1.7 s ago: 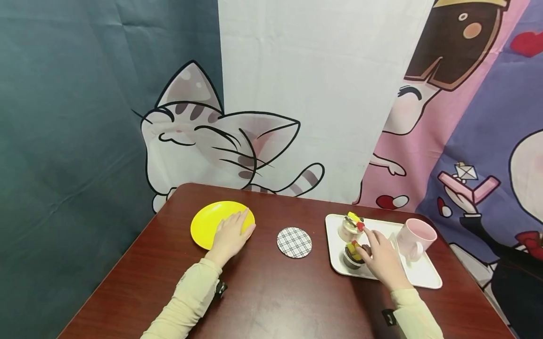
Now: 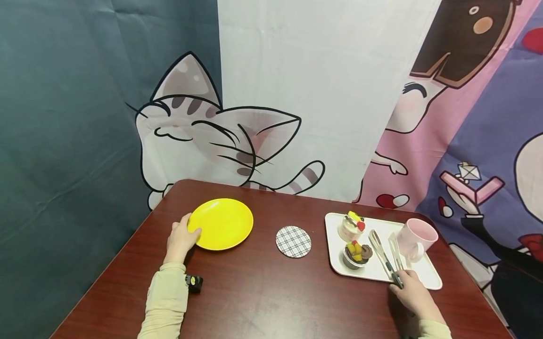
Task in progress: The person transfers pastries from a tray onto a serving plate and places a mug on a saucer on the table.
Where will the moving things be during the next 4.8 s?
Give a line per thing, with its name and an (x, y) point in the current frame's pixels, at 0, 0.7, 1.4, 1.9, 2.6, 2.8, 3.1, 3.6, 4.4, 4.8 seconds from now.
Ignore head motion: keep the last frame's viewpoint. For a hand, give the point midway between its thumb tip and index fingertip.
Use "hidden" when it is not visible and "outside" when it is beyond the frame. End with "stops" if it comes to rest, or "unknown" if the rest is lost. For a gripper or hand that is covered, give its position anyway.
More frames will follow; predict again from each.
metal serving tongs: (389, 257) (389, 255) (397, 254) (391, 263) (386, 274) (381, 275) (377, 274) (369, 269) (372, 266) (373, 261)
chocolate fruit cupcake: (357, 254) (357, 254) (357, 254) (357, 254) (357, 254) (357, 254) (353, 253) (349, 250) (352, 245) (355, 240)
right hand: (394, 283) (401, 281) (413, 282) (413, 294) (412, 306) (407, 304) (400, 300) (387, 294) (391, 288) (392, 284)

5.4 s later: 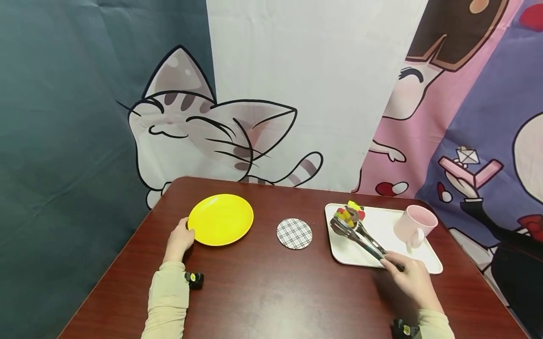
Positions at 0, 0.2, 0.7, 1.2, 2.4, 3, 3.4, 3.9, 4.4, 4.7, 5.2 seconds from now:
metal serving tongs: (364, 241) (358, 235) (345, 223) (331, 214) (295, 213) (273, 215) (261, 216) (248, 220) (242, 221) (238, 222) (230, 221)
chocolate fruit cupcake: (345, 220) (339, 216) (326, 205) (313, 198) (276, 198) (257, 203) (245, 205) (232, 211) (226, 211) (223, 212) (215, 211)
right hand: (384, 261) (378, 256) (364, 243) (349, 232) (311, 228) (288, 231) (276, 231) (262, 232) (256, 230) (253, 232) (243, 231)

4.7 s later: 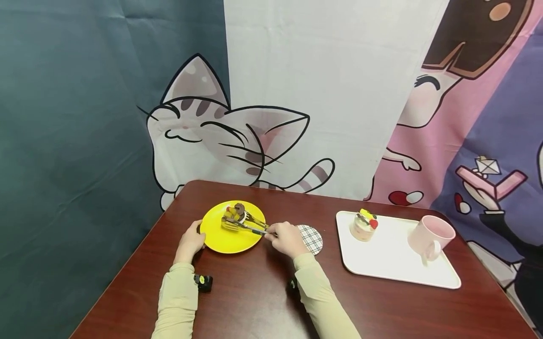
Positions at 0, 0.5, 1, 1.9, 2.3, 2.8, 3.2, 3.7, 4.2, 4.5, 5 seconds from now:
metal serving tongs: (249, 226) (240, 224) (240, 225) (241, 227) (242, 228) (243, 229) (252, 231) (266, 235) (294, 226) (318, 218) (352, 220)
right hand: (263, 236) (253, 235) (255, 236) (257, 239) (256, 238) (261, 242) (271, 247) (285, 250) (308, 248) (329, 241) (361, 240)

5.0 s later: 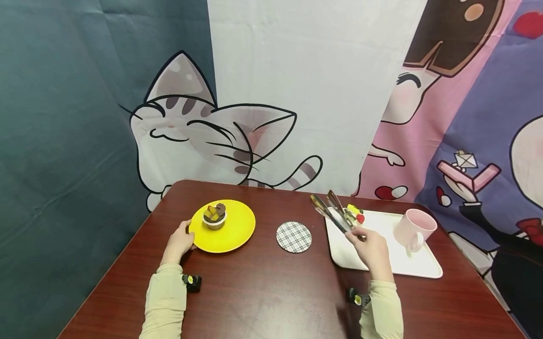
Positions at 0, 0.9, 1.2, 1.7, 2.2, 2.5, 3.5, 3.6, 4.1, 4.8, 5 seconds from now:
metal serving tongs: (339, 216) (382, 233) (376, 236) (373, 237) (364, 232) (358, 227) (351, 224) stops
cream cake with strawberry: (353, 218) (353, 218) (353, 218) (350, 218) (346, 214) (341, 210) stops
right hand: (348, 235) (400, 258) (396, 261) (390, 260) (380, 254) (373, 248) (361, 241) (360, 240) (360, 235) (356, 241) (357, 241)

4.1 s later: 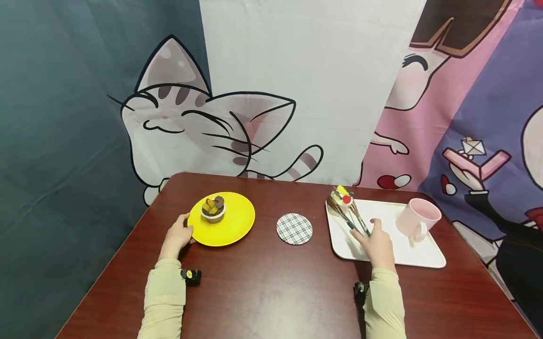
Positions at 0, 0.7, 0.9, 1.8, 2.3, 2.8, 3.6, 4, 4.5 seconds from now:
metal serving tongs: (351, 218) (351, 216) (351, 215) (351, 215) (351, 215) (355, 212) (342, 210) (331, 210) (325, 209)
cream cake with strawberry: (339, 201) (340, 201) (340, 200) (340, 200) (339, 200) (341, 196) (327, 193) (316, 194) (309, 193)
right hand: (362, 228) (358, 234) (360, 234) (359, 229) (360, 228) (363, 226) (350, 224) (341, 223) (334, 223)

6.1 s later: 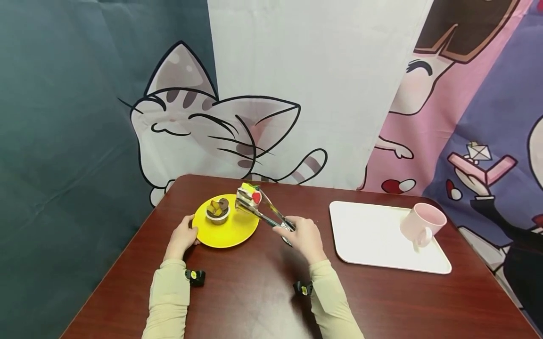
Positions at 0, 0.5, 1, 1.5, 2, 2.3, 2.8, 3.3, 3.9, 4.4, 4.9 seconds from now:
metal serving tongs: (266, 212) (258, 220) (258, 226) (255, 228) (253, 228) (256, 228) (272, 229) (302, 219) (345, 219) (369, 232) (370, 237)
cream cake with strawberry: (248, 199) (241, 211) (239, 217) (235, 220) stops
right hand: (277, 225) (270, 234) (269, 240) (267, 243) (269, 242) (271, 243) (284, 241) (313, 234) (357, 236) (383, 249) (385, 254)

